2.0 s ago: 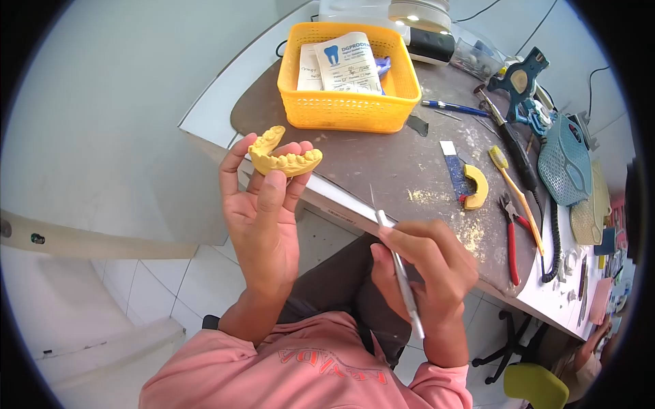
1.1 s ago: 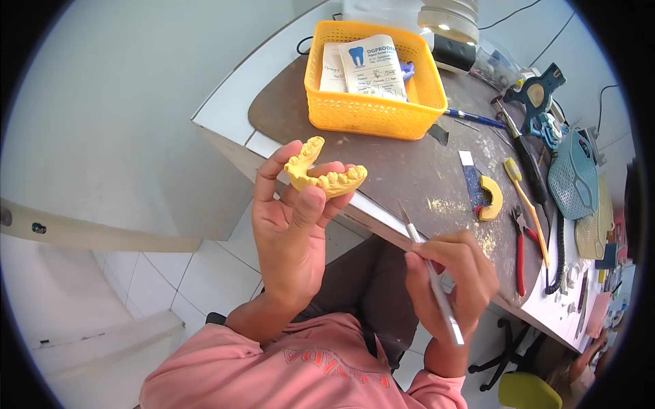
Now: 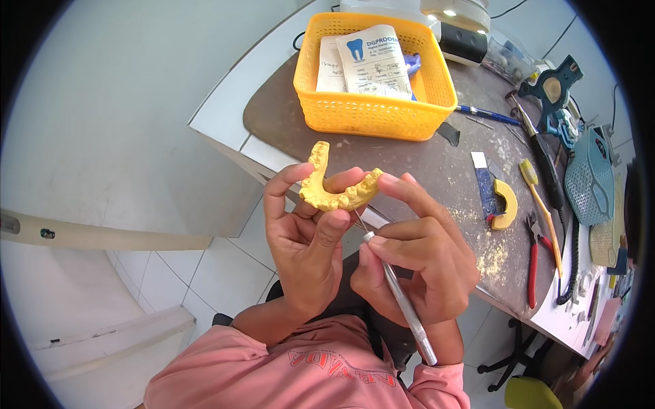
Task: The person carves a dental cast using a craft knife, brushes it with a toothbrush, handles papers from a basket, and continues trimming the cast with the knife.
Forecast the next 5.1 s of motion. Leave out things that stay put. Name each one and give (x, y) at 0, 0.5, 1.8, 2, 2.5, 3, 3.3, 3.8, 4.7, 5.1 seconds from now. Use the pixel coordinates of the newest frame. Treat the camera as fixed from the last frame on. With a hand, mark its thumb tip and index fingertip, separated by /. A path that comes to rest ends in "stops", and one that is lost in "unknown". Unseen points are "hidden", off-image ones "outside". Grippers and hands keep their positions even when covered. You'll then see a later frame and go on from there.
silver craft knife: (395, 286) (391, 286) (427, 287) (433, 273) (394, 292) (389, 289) (388, 289) (387, 287) (408, 283) (443, 293)
right hand: (365, 233)/(380, 242) (362, 242)/(380, 242) (388, 247)/(409, 244) (409, 236)/(426, 231) (360, 236)/(382, 244) (356, 232)/(374, 241) (346, 234)/(376, 240) (349, 233)/(376, 243) (372, 237)/(388, 238) (408, 255)/(434, 252)

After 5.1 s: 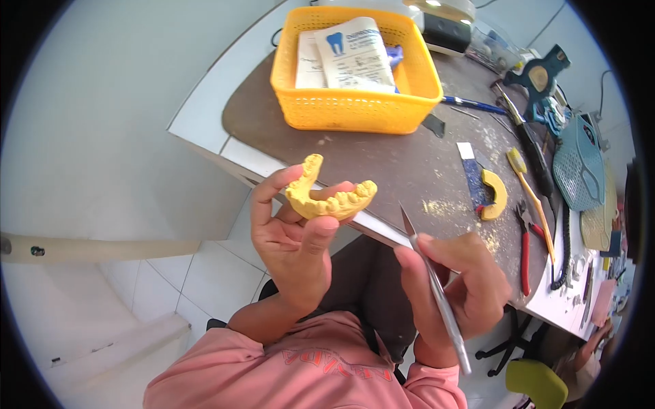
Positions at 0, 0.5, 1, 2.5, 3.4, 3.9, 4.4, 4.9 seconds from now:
yellow dental cast with teeth: (321, 207) (338, 209) (345, 209) (299, 196) (325, 211) stops
silver craft knife: (436, 288) (558, 282) (518, 305) (398, 273) (401, 294) (387, 286) (397, 285) (409, 287)
yellow toothbrush: (534, 199) (534, 199) (475, 222) (538, 197) stops
left hand: (329, 223)/(289, 163) (337, 222)/(307, 164) (350, 224)/(319, 167) (290, 204)/(268, 157) (333, 220)/(292, 170) (332, 221)/(291, 173) stops
right hand: (398, 252)/(424, 248) (562, 231)/(568, 221) (498, 261)/(506, 237) (389, 243)/(400, 242) (367, 244)/(388, 245) (351, 241)/(375, 245) (360, 240)/(379, 243) (377, 239)/(391, 241)

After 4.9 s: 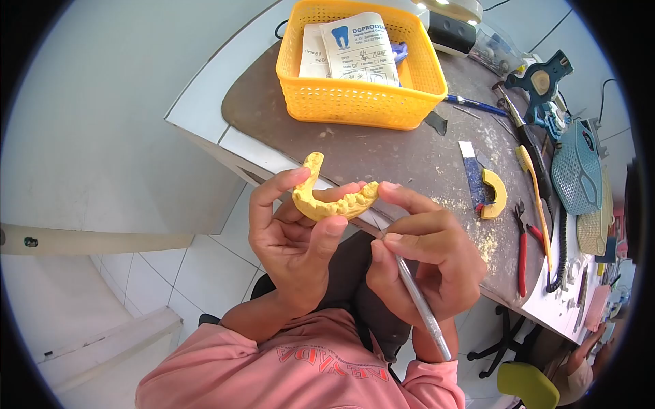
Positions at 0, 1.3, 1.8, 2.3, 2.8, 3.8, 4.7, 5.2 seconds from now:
silver craft knife: (411, 284) (415, 281) (413, 279) (412, 282) (405, 285) (394, 289) (386, 287) (434, 288)
left hand: (337, 219)/(293, 168) (330, 223)/(293, 168) (330, 223)/(293, 169) (329, 223)/(293, 172) (330, 229)/(289, 180) (336, 227)/(280, 190) (330, 225)/(282, 184) (332, 224)/(282, 170)
right hand: (379, 235)/(394, 236) (368, 243)/(399, 245) (366, 240)/(396, 242) (366, 241)/(388, 243) (367, 243)/(385, 247) (363, 237)/(386, 243) (352, 232)/(376, 239) (392, 242)/(419, 240)

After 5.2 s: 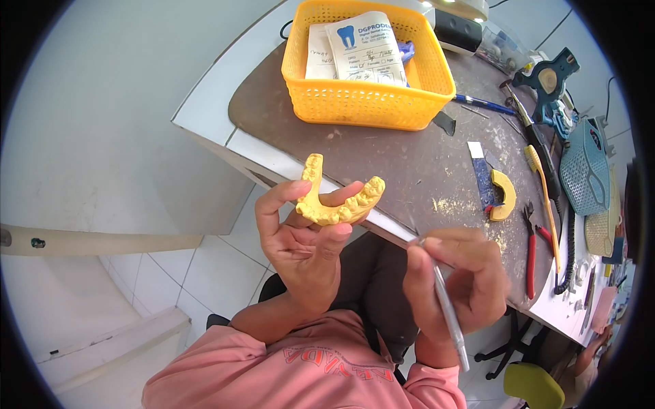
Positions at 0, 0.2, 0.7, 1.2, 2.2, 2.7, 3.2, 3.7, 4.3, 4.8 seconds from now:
silver craft knife: (442, 292) (430, 283) (433, 288) (429, 285) (442, 285) (415, 292) (415, 288) (444, 292) (398, 297) (384, 297)
right hand: (401, 245)/(428, 244) (415, 241)/(432, 240) (394, 246)/(416, 251) (378, 241)/(409, 245) (406, 236)/(431, 230) (386, 246)/(405, 251) (383, 241)/(403, 249) (396, 248)/(426, 250) (370, 251)/(398, 255) (356, 248)/(383, 255)

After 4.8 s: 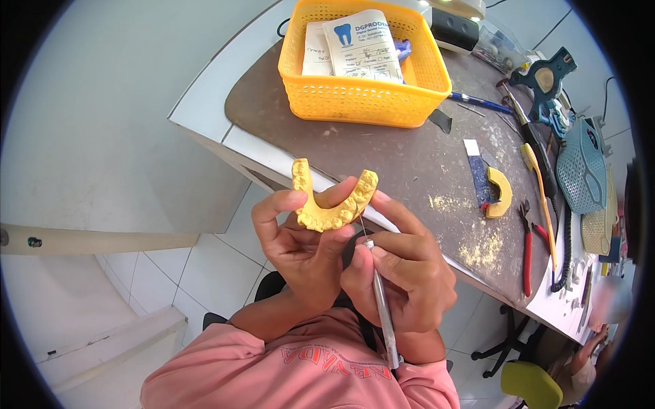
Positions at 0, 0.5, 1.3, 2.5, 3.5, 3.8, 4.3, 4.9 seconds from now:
yellow dental cast with teeth: (330, 218) (312, 215) (499, 184) (455, 143) (428, 152) stops
silver craft knife: (380, 292) (549, 312) (551, 314) (567, 272) (476, 270) (388, 219) (420, 257) (384, 239)
yellow toothbrush: (542, 197) (555, 203) (531, 220) (525, 184) stops
white paper forms: (355, 48) (355, 48) (355, 48) (355, 48) (357, 53) (357, 56) (358, 40) outside
left hand: (340, 236)/(291, 192) (347, 232)/(287, 178) (524, 225)/(514, 156) (459, 182)/(467, 116) (389, 2)/outside (381, 4)/(360, 1) outside outside
right hand: (352, 243)/(379, 250) (575, 251)/(570, 246) (550, 265)/(554, 250) (579, 226)/(568, 205) (450, 274)/(476, 257) (397, 242)/(394, 216) (406, 267)/(419, 248) (373, 243)/(394, 239)

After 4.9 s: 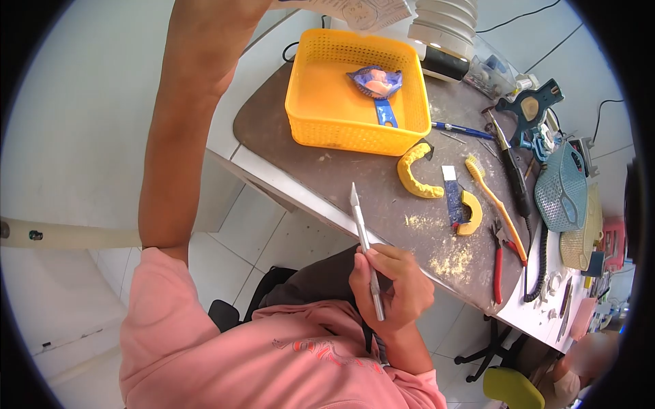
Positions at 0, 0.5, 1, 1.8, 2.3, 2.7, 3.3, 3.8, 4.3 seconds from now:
silver craft knife: (365, 251) (367, 273) (378, 269) (573, 270) (405, 111) (362, 88) (424, 76) (363, 72) (334, 69)
white paper forms: (363, 10) (367, 13) (331, 4) (326, 47) (318, 56) (314, 60) (334, 36) (327, 75) (321, 72)
blue impression tray with pink mould: (377, 84) (377, 84) (377, 84) (377, 84) (377, 84) (382, 79) (393, 67) (344, 61) (349, 101)
left hand: outside outside outside outside (316, 19)/(307, 8) (292, 22)/(283, 14) (290, 19)/(290, 9) (327, 40)/(320, 32) (317, 29)/(319, 22)
right hand: (356, 253)/(373, 251) (361, 276)/(374, 277) (372, 274)/(384, 275) (549, 310)/(552, 246) (419, 107)/(415, 97) (390, 90)/(383, 83) (395, 79)/(413, 78) (356, 83)/(369, 74) (364, 87)/(361, 75)

